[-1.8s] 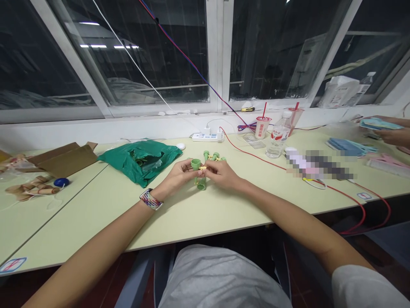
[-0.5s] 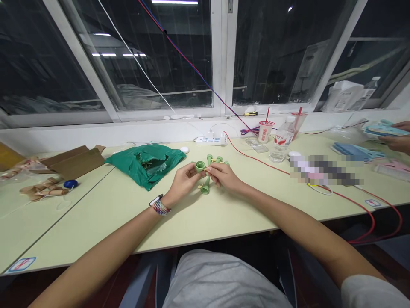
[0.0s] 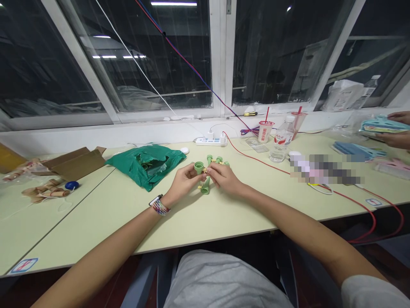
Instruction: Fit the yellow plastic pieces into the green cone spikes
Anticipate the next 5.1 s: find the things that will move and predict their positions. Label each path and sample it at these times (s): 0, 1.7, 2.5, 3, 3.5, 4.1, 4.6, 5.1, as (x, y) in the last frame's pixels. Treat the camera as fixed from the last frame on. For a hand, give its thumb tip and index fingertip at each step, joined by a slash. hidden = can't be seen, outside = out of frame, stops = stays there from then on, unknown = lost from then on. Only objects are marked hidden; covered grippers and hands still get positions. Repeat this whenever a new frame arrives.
green cone spike: hidden (193, 178) (193, 178) (190, 192) (187, 201) hidden hidden hidden
left hand: (209, 174)/(205, 174) (202, 155)/(195, 158) (202, 158)/(198, 160) (207, 170)/(208, 160) (200, 175)/(203, 170) (202, 192)/(205, 178) (210, 188)/(209, 170) (212, 177)/(213, 164)
right hand: (207, 168)/(212, 178) (221, 154)/(220, 160) (220, 157)/(219, 164) (210, 176)/(208, 162) (212, 178)/(210, 166) (212, 182)/(208, 168) (211, 179)/(207, 168) (214, 171)/(210, 164)

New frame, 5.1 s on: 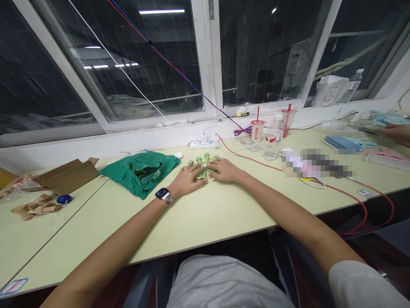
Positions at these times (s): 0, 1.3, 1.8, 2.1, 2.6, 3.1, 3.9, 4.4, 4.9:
left hand: (207, 180)/(207, 167) (180, 172)/(179, 177) stops
right hand: (208, 174)/(205, 167) (234, 162)/(230, 160) stops

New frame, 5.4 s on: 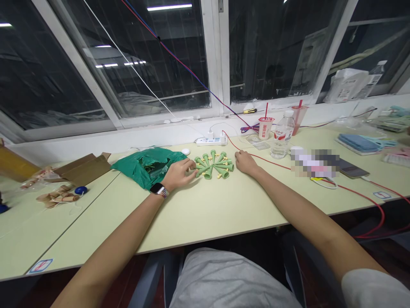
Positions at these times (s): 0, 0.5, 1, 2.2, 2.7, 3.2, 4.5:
green cone spike: (198, 172) (196, 172) (192, 164) (214, 175) (216, 173) (218, 170) hidden
yellow plastic piece: hidden hidden hidden (209, 172) (206, 167) (206, 168) (220, 190)
left hand: (196, 170)/(194, 170) (197, 174)/(199, 170) (195, 159)/(197, 158) (211, 168)/(209, 174) (211, 167)/(209, 173) (211, 168)/(208, 173) (219, 189)/(218, 191)
right hand: (238, 159)/(236, 158) (238, 159)/(236, 158) (231, 152)/(226, 151) (207, 166)/(207, 162) (208, 162)/(209, 160) (209, 160)/(208, 158) (250, 152)/(254, 147)

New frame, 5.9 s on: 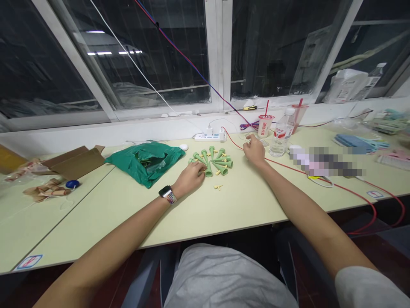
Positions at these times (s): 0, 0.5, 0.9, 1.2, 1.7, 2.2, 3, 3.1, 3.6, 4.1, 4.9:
green cone spike: (209, 171) (203, 163) (209, 161) (213, 159) (215, 157) (256, 145) (252, 149) (252, 149) (256, 151) stops
green cone spike: (222, 169) (222, 169) (222, 169) (222, 169) (222, 169) (222, 169) (222, 169) (222, 169) (220, 166) (223, 161) (213, 162)
yellow plastic piece: hidden hidden hidden (205, 163) (208, 162) (210, 176) (211, 180) (210, 181) (216, 185) (211, 186) (211, 186)
yellow plastic piece: (218, 173) (218, 173) (218, 173) (218, 173) (218, 173) (218, 173) (218, 173) (218, 173) hidden hidden (206, 162)
left hand: (203, 173)/(207, 171) (204, 164)/(207, 162) (206, 165)/(207, 162) (210, 163)/(206, 163) (211, 161)/(208, 163) (213, 175)/(212, 178) (215, 181)/(215, 183) (216, 181)/(215, 184) (220, 188)/(222, 187) (215, 174)/(215, 170) (211, 163)/(208, 163)
right hand: (248, 144)/(247, 139) (226, 154)/(222, 141) (208, 164)/(201, 156) (208, 162)/(205, 154) (214, 157)/(211, 151) (256, 147)/(260, 147) (255, 145)/(258, 142) (252, 144)/(253, 141) (219, 171)/(222, 169) (220, 164)/(219, 163) (209, 164)/(208, 155)

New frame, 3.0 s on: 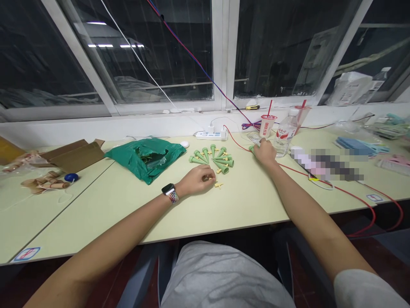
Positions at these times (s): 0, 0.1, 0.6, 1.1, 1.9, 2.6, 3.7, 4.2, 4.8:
green cone spike: (222, 167) (222, 167) (221, 165) (224, 160) (214, 161) (229, 151) hidden hidden hidden
yellow plastic piece: (219, 171) (219, 171) hidden hidden (207, 160) (202, 161) (217, 181) hidden hidden
left hand: (215, 179)/(215, 182) (216, 180)/(215, 182) (220, 187)/(222, 185) (216, 172)/(215, 169) (212, 161)/(209, 161) (205, 161)/(204, 163) (218, 181)/(222, 180) (219, 187)/(221, 188) (218, 176)/(219, 172)
right hand: (256, 145)/(259, 142) (253, 144)/(254, 141) (219, 170)/(223, 168) (221, 163)/(220, 162) (210, 162)/(209, 153) (228, 145)/(228, 139) (263, 148)/(264, 146) (234, 156)/(234, 154) (232, 163)/(229, 160)

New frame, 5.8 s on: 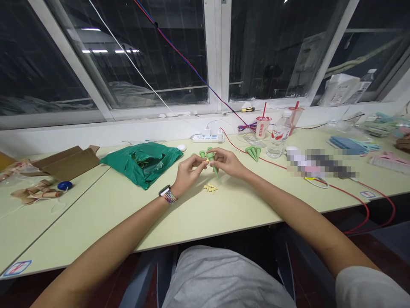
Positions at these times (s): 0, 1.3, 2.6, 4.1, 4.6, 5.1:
green cone spike: (213, 163) hidden (263, 153) hidden hidden hidden
green cone spike: (220, 160) (220, 160) (216, 166) (255, 150) stops
yellow plastic piece: (207, 163) (212, 181) hidden hidden hidden hidden
yellow plastic piece: hidden (224, 166) (209, 168) (212, 176) (211, 179) (212, 181)
left hand: (210, 163)/(207, 163) (215, 181)/(216, 182) (210, 169)/(210, 168) (215, 176)/(216, 177) (215, 179)/(217, 181) (214, 179)/(217, 181)
right hand: (209, 163)/(206, 155) (263, 150)/(263, 147) (209, 171)/(209, 163) (252, 148)/(256, 145) stops

